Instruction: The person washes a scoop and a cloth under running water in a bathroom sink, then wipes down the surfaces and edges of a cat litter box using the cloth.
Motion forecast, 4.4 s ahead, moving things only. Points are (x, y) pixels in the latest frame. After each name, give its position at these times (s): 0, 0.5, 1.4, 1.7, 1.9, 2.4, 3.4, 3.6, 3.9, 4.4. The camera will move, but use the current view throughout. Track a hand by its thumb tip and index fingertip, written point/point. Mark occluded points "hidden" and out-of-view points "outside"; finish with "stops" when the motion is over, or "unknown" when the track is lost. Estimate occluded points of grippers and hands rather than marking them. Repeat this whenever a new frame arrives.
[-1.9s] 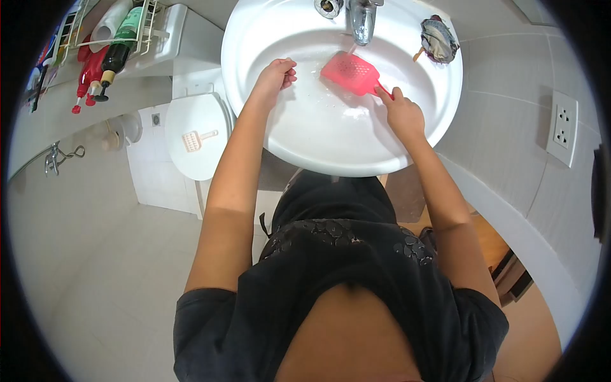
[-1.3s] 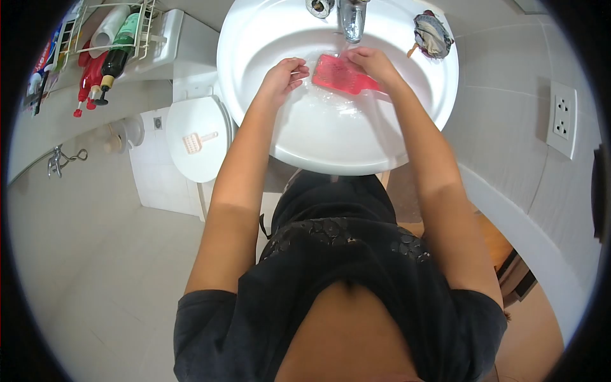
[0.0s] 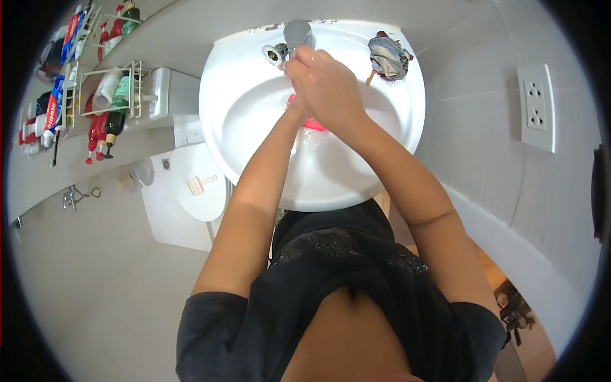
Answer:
orange and grey patterned cloth: (389, 56) (389, 56) (389, 56) (389, 56) (389, 56) (389, 56) (310, 116) (316, 107) (314, 103) (299, 102)
left hand: (320, 87)/(320, 90) (308, 90)/(316, 95) (294, 101)/(306, 118) (261, 94)/(264, 132) (271, 112)/(270, 153) (301, 152)/(301, 145) (291, 97)/(305, 106) (292, 80)/(316, 93) (298, 74)/(315, 82) (288, 94)/(292, 88)
right hand: (298, 81)/(292, 73) (297, 90)/(301, 71) (272, 136)/(273, 133) (238, 184)/(255, 155) (246, 189)/(259, 167) (367, 118)/(367, 114) (299, 67)/(285, 55) (297, 50)/(284, 43) (323, 67)/(321, 63) (311, 87)/(308, 88)

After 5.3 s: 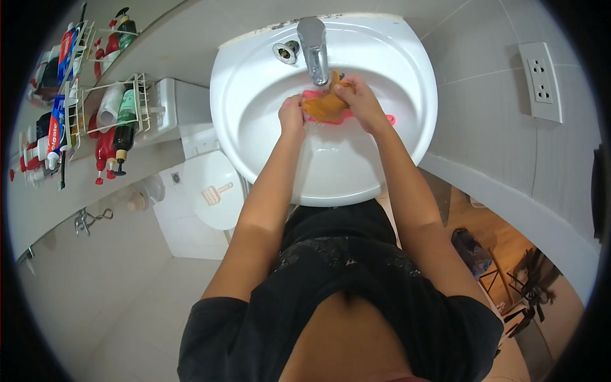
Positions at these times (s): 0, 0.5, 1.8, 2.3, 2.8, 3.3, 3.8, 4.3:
orange and grey patterned cloth: (326, 104) (350, 108) (319, 89) (332, 112) (345, 95) hidden hidden hidden
left hand: (302, 95)/(307, 99) (330, 85)/(331, 87) (328, 100)/(323, 89) (344, 128)/(335, 117) (356, 114)/(361, 105) (348, 96)/(349, 109) (346, 104)/(339, 120) (347, 138)/(350, 122)
right hand: (336, 87)/(339, 85) (362, 91)/(364, 89) (330, 97)/(331, 79) (362, 107)/(320, 110) (300, 146)/(294, 129) (296, 135)/(301, 129) (303, 136)/(308, 131) (306, 155)/(311, 153)

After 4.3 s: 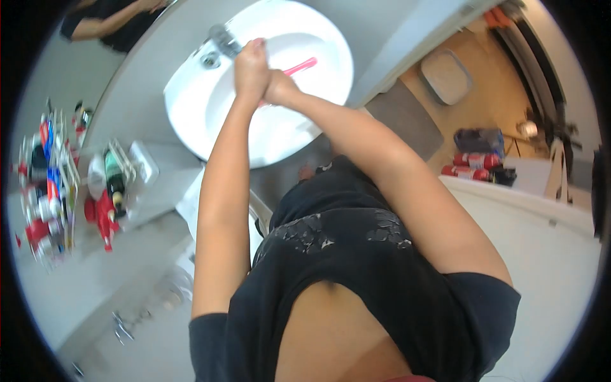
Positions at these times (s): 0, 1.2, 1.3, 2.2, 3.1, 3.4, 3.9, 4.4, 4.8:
orange and grey patterned cloth: hidden (446, 80) (462, 83) (454, 36) (426, 18) (419, 34) (419, 25) (441, 14) (464, 29)
white litter box hood: hidden (404, 22) (404, 22) (404, 22) (404, 22) (402, 26) (407, 22) (428, 11) (449, 24)
left hand: (260, 42)/(261, 41) (456, 57)/(449, 60) (473, 64)/(466, 57) (454, 29)/(452, 32) (419, 14)/(421, 17) (412, 32)/(415, 34) (411, 22)/(414, 24) (432, 2)/(436, 11) (457, 16)/(462, 26)
right hand: (254, 91)/(259, 94) (442, 88)/(425, 71) (462, 90)/(457, 77) (472, 63)/(470, 62) outside/(394, 2) outside/(379, 1) outside outside/(445, 0) (474, 19)/(473, 19)

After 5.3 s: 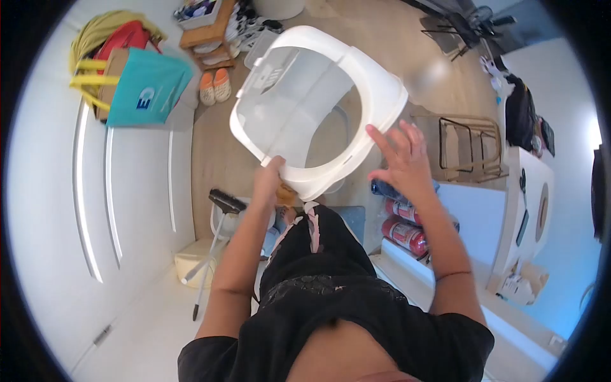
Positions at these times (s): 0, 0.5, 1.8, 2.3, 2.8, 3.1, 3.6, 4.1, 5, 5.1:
orange and grey patterned cloth: (285, 195) (313, 161) hidden hidden hidden hidden (267, 162) (276, 178) (288, 197) (285, 193)
white litter box hood: (317, 110) (360, 108) (350, 83) (342, 84) (338, 87) (336, 97) (326, 139) (324, 162) stops
left hand: (281, 160)/(284, 165) (325, 128)/(317, 135) (329, 76)/(313, 72) (315, 79)/(301, 74) (311, 82)/(299, 79) (308, 99)/(291, 92) (297, 163)/(284, 145) (274, 185)/(270, 184) (283, 180)/(285, 183) (283, 180)/(285, 182)
right hand: (373, 170)/(390, 124) (399, 150)/(399, 145) (364, 109)/(365, 108) (355, 110)/(357, 109) (351, 113)/(351, 112) (344, 129)/(345, 124) (328, 186)/(327, 175) (322, 202)/(323, 194) (348, 188)/(342, 187) (349, 188)/(342, 187)

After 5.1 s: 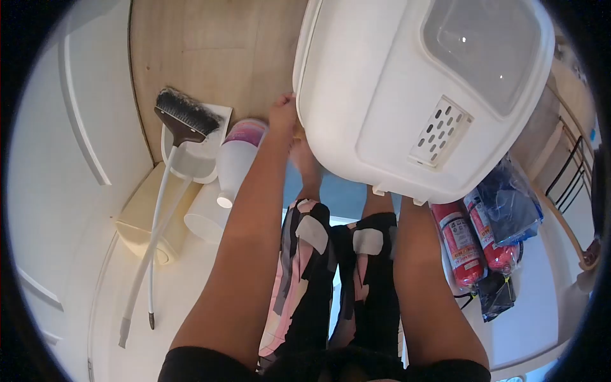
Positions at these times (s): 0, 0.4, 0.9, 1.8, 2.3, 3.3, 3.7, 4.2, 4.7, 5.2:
orange and grey patterned cloth: (293, 130) (236, 126) hidden (538, 80) hidden hidden (530, 24) hidden outside outside
white litter box hood: (422, 95) (419, 38) stops
left hand: (294, 91)/(299, 94) (204, 96)/(218, 96) (448, 4)/outside outside outside outside outside outside outside outside
right hand: (434, 156)/(421, 143) (428, 205)/(426, 202) unknown

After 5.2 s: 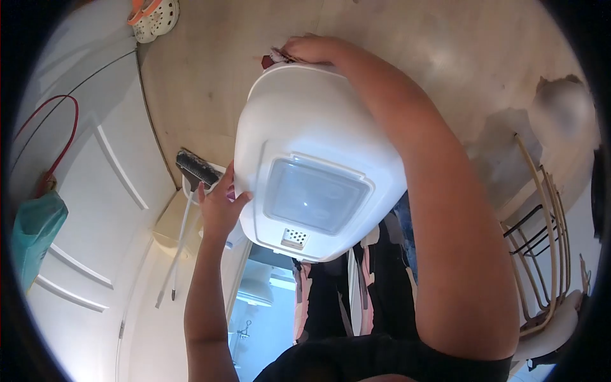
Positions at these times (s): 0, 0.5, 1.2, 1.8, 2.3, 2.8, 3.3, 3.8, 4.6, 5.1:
orange and grey patterned cloth: (278, 58) (389, 89) (368, 93) (372, 139) (277, 147) (351, 144) (386, 138) (410, 179) (406, 100) (408, 98)
left hand: (248, 196)/(232, 162) (249, 195)/(233, 162) (252, 194)/(234, 162) (250, 191)/(233, 161) (253, 193)/(236, 161) (253, 191)/(236, 156) (271, 181)/(251, 145) (312, 132)/(324, 96) (313, 140)/(326, 96) (315, 138)/(328, 95)
right hand: (287, 56)/(286, 57) (390, 100)/(380, 83) (372, 102)/(361, 94) (379, 160)/(361, 136) (284, 143)/(279, 114) (351, 180)/(339, 162) (341, 142)/(341, 120) (417, 170)/(419, 149) (400, 79)/(390, 67) (393, 79)/(388, 77)

